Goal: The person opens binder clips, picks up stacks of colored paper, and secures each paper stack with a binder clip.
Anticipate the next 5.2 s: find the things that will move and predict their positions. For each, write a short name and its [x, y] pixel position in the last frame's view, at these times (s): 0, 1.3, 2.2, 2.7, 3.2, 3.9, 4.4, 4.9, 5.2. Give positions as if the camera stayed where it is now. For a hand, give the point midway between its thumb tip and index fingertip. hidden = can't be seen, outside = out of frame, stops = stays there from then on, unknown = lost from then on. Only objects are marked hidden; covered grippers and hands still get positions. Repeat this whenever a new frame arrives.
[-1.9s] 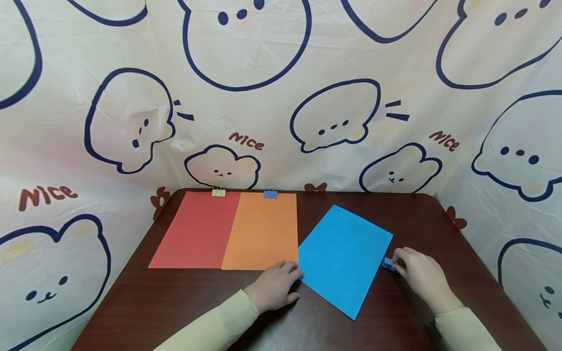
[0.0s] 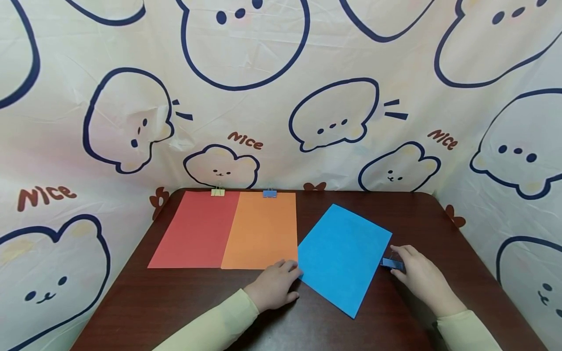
blue binder clip: [390, 263] [388, 260] [380, 257] stops
left hand: [295, 285] [296, 285] [297, 285] [297, 283] [307, 268] [311, 269] [311, 276] [312, 282] [313, 284]

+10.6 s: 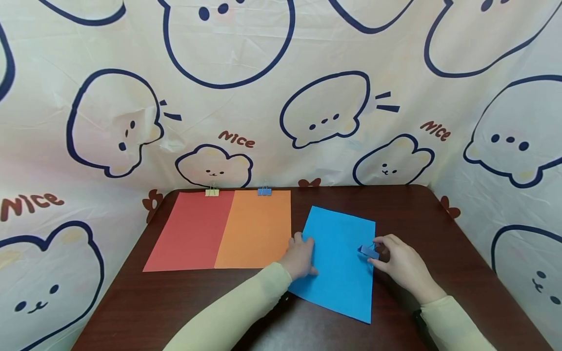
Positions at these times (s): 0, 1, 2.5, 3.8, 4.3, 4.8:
blue paper stack: [335, 259] [337, 262] [340, 268] stops
blue binder clip: [368, 253] [369, 253] [355, 240] [341, 222] [337, 217] [334, 216]
left hand: [310, 257] [301, 247] [300, 251] [297, 255] stops
right hand: [367, 252] [367, 252] [352, 238] [337, 220] [334, 213] [331, 210]

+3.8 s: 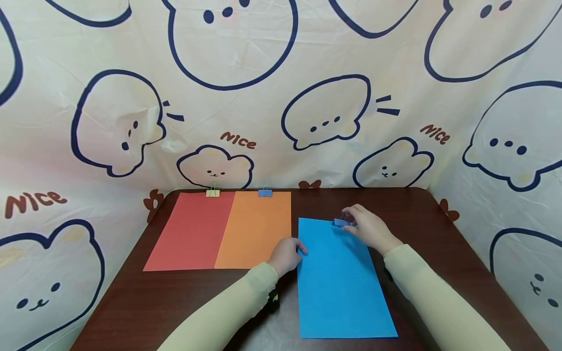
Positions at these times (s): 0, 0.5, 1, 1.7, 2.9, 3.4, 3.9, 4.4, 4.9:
right hand: [338, 221] [334, 214] [331, 211] [328, 211] [327, 219] stops

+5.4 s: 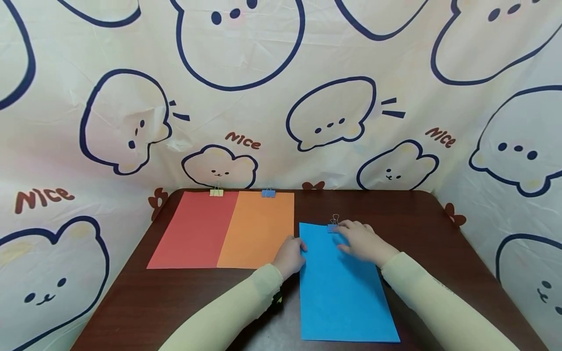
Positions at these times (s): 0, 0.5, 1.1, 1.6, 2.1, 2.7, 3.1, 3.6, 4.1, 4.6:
blue paper stack: [341, 275] [341, 276] [340, 277] [340, 277] [340, 273] [339, 256] [336, 246] [332, 240] [328, 234] [326, 230]
blue binder clip: [334, 228] [334, 228] [334, 228] [334, 228] [336, 226] [337, 214] [335, 207] [331, 202] [327, 199] [326, 195]
left hand: [299, 255] [298, 253] [290, 269] [289, 271] stops
right hand: [330, 238] [332, 274] [333, 296] [338, 300] [340, 296] [338, 274] [335, 262] [330, 253] [326, 248] [325, 245]

